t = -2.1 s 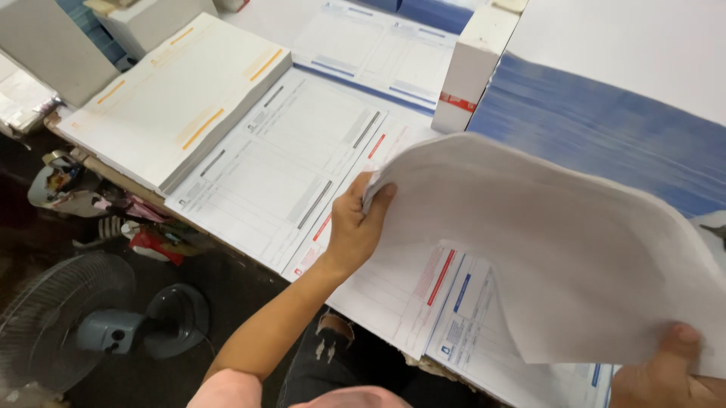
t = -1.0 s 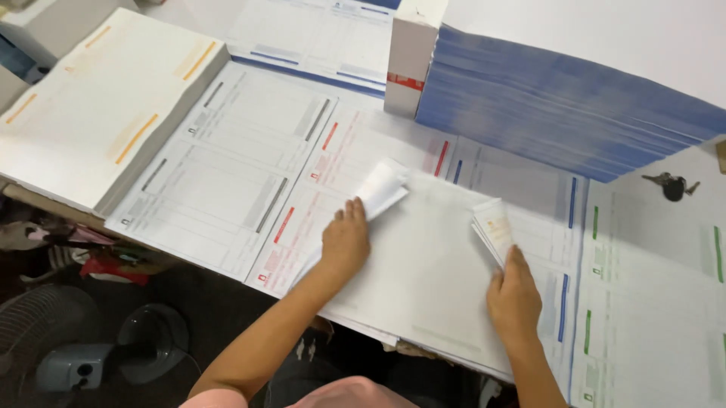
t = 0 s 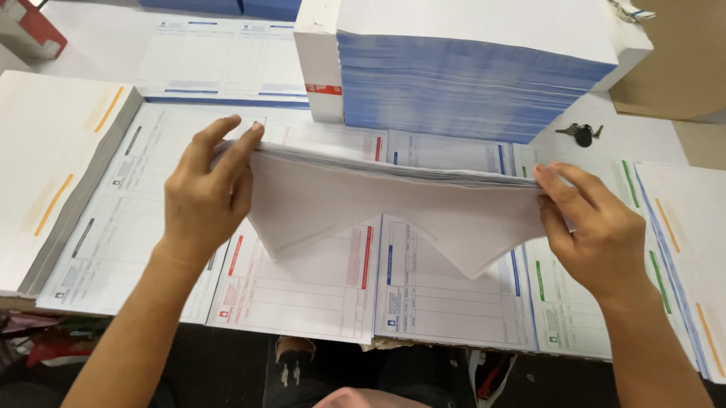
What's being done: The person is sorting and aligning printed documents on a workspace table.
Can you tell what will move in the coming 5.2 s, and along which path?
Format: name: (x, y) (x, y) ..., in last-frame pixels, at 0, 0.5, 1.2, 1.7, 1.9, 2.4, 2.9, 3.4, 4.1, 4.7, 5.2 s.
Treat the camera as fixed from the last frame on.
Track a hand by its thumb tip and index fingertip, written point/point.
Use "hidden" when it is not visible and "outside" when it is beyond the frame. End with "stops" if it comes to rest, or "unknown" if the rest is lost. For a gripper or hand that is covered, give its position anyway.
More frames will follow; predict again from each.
bundle of printed forms: (391, 198) (414, 163) (404, 195) (404, 222) (406, 217) (397, 208) (411, 221) (397, 221) (370, 233) stops
left hand: (236, 158)/(256, 125) (260, 152)/(259, 141) (254, 208)/(248, 189) (233, 216)/(228, 196) (233, 215)/(234, 197) (232, 222)/(226, 203) (255, 231)/(253, 219) (238, 202)/(237, 191) (263, 203)/(246, 195) stops
right hand: (548, 195)/(546, 166) (522, 185)/(532, 176) (518, 217)/(529, 196) (527, 227)/(531, 204) (535, 226)/(537, 207) (519, 235)/(529, 208) (534, 254)/(539, 227) (503, 223)/(506, 213) (444, 214)/(443, 211) stops

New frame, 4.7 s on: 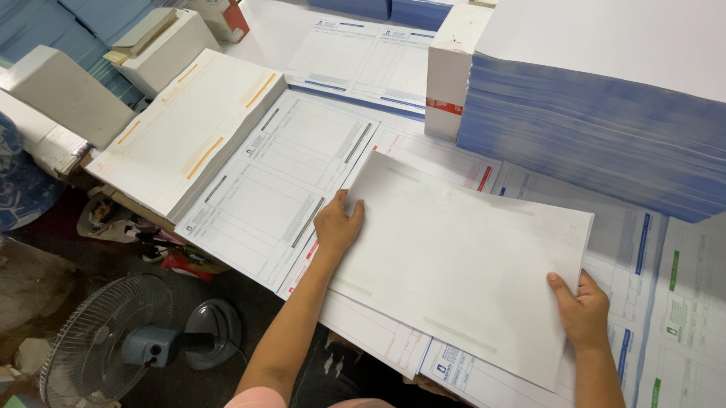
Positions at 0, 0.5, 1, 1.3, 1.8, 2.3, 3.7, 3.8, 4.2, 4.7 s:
bundle of printed forms: (456, 266) (455, 265) (458, 264) (458, 262) (457, 263) (454, 258) (465, 258) (459, 247) (464, 215) (502, 313)
left hand: (361, 203)/(348, 192) (361, 202)/(349, 193) (363, 201)/(351, 192) (363, 200)/(351, 192) (362, 199)/(350, 188) (346, 194)/(341, 185) (334, 237)/(335, 221) (340, 229)/(340, 226) (350, 244)/(366, 220) outside/(467, 374)
right hand: (552, 274)/(552, 270) (551, 274)/(551, 270) (553, 273)/(552, 270) (553, 273)/(554, 268) (558, 270)/(565, 255) (570, 284)/(582, 265) (618, 365)/(621, 349) (611, 348)/(613, 333) (527, 335)/(580, 309) outside

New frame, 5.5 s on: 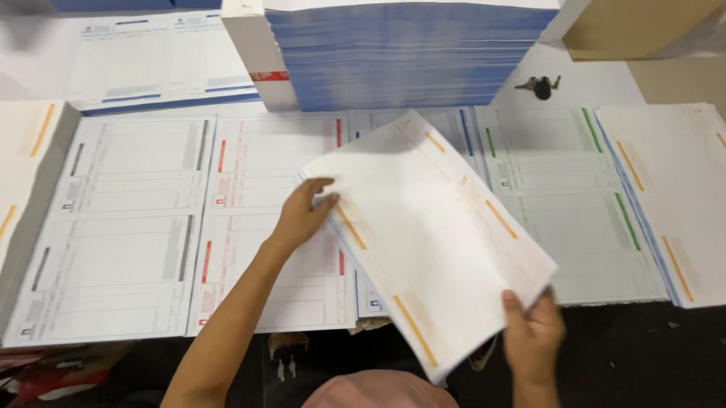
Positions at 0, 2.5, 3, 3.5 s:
bundle of printed forms: (429, 240) (398, 201) (377, 247) (434, 281)
left hand: (338, 198)/(333, 183) (230, 234)/(230, 216) (267, 228)/(269, 215) (318, 228)/(326, 214)
right hand: (506, 293)/(514, 275) (473, 236)/(480, 217) unknown

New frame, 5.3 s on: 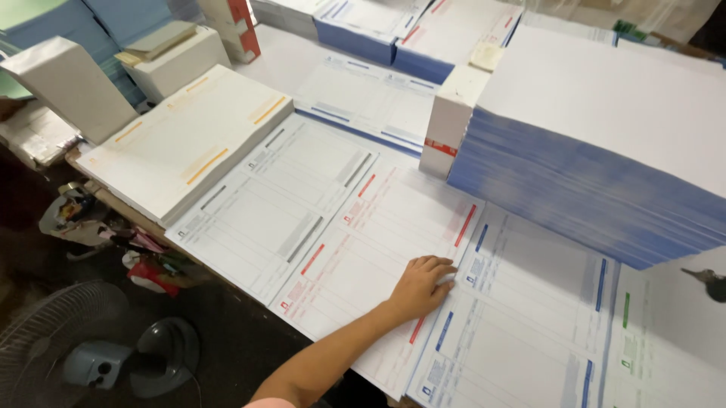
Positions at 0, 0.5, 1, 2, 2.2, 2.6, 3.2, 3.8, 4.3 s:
orange-printed form sheet: (184, 138) (184, 138) (198, 120) (222, 122) (249, 143) (278, 169) (283, 187) (299, 184) (291, 191)
black-printed form sheet: (272, 204) (272, 204) (272, 204) (272, 204) (272, 204) (272, 204) (272, 204) (272, 204) (291, 272)
left hand: (450, 282)/(454, 269) (264, 175)/(255, 159) (202, 189)/(188, 180) (214, 184)/(226, 173) (245, 230)/(270, 205) (253, 263)/(273, 248) (267, 287)/(271, 281) (264, 269)/(264, 267) (246, 275)/(250, 271)

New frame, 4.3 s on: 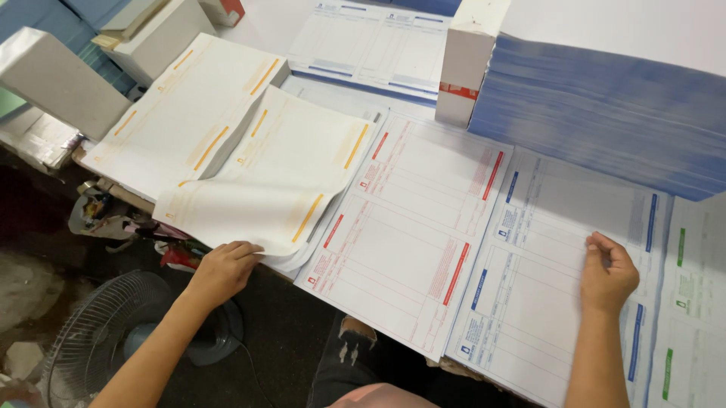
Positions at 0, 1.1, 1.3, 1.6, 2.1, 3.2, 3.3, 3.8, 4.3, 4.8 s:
orange-printed form sheet: (278, 176) (392, 205) (386, 204) (385, 201) (395, 212) (541, 265) (557, 268) (579, 273) (571, 267) (569, 268)
black-printed form sheet: (297, 258) (442, 273) (433, 264) (435, 260) (433, 280) (600, 339) (620, 338) (654, 353) (642, 346) (644, 343)
red-printed form sheet: (405, 223) (405, 223) (405, 223) (405, 223) (463, 271) hidden hidden hidden hidden hidden
blue-printed form sheet: (554, 258) (554, 258) (554, 258) (554, 258) (554, 258) (554, 258) (554, 258) (514, 330) (519, 334) (671, 362)
left hand: (254, 265)/(257, 260) (374, 321)/(398, 307) (362, 317)/(372, 307) (372, 326)/(369, 314) (373, 317)/(369, 313) (456, 352)/(476, 346) (473, 363)/(494, 356) (479, 366)/(488, 359) (470, 297)/(472, 274) (421, 257)/(418, 239)
right hand: (594, 247)/(594, 237) (593, 244)/(594, 236) (593, 244)/(594, 235) (596, 244)/(596, 235) (599, 247)/(600, 237) (594, 358)/(647, 325) (539, 383)/(562, 342) (585, 384)/(562, 350) (555, 382)/(556, 378) (536, 404)/(546, 383)

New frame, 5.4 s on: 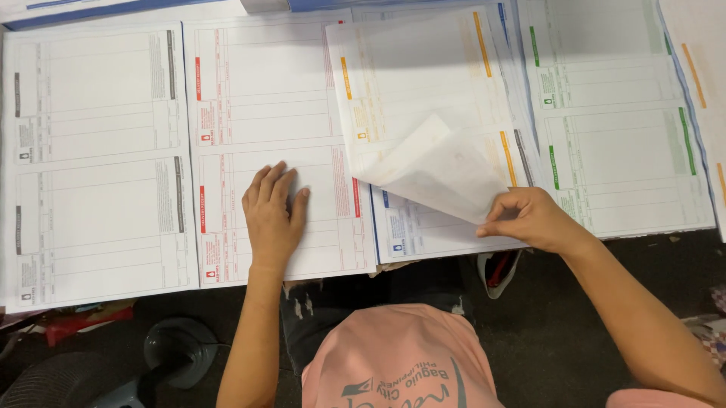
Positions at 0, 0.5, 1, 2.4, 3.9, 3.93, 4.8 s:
orange-printed form sheet: (425, 125) (451, 85) (564, 121) (581, 94) (507, 115) (508, 115) (514, 107)
black-printed form sheet: (523, 155) (596, 147) (674, 139) hidden hidden hidden hidden
black-printed form sheet: (96, 162) (96, 162) (96, 162) (96, 162) (96, 162) (96, 162) (173, 136)
left hand: (306, 191)/(292, 174) (303, 191)/(291, 175) (304, 190)/(292, 174) (145, 215)/(124, 202) (141, 308)/(139, 293) (144, 308)/(140, 295) (114, 278)/(112, 272)
right hand: (481, 232)/(491, 231) (520, 196)/(517, 181) (597, 230)/(588, 229) (597, 218)/(598, 220) (515, 214)/(515, 203) (514, 214)/(514, 203) (519, 205)/(527, 189)

